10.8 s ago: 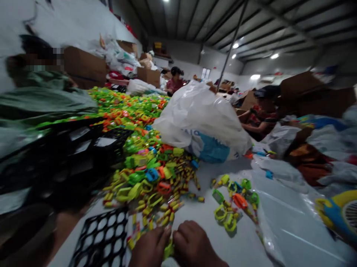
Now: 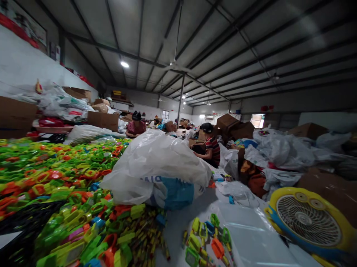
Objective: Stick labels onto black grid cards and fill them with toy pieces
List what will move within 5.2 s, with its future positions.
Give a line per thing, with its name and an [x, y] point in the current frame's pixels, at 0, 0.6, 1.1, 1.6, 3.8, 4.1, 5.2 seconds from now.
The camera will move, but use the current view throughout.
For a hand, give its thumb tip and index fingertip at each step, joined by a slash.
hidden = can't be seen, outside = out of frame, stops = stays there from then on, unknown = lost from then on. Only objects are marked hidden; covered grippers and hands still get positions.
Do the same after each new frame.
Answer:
orange plastic toy watch: hidden hidden outside outside outside outside [179, 252]

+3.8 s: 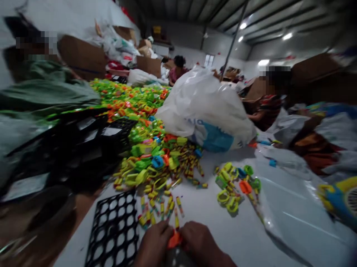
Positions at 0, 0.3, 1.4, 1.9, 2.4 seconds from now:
orange plastic toy watch: [175, 240] [201, 189] [211, 171] stops
left hand: [171, 227]/[170, 241] [165, 218]/[169, 222] unknown
right hand: [177, 240]/[179, 243] [212, 201]/[208, 193] unknown

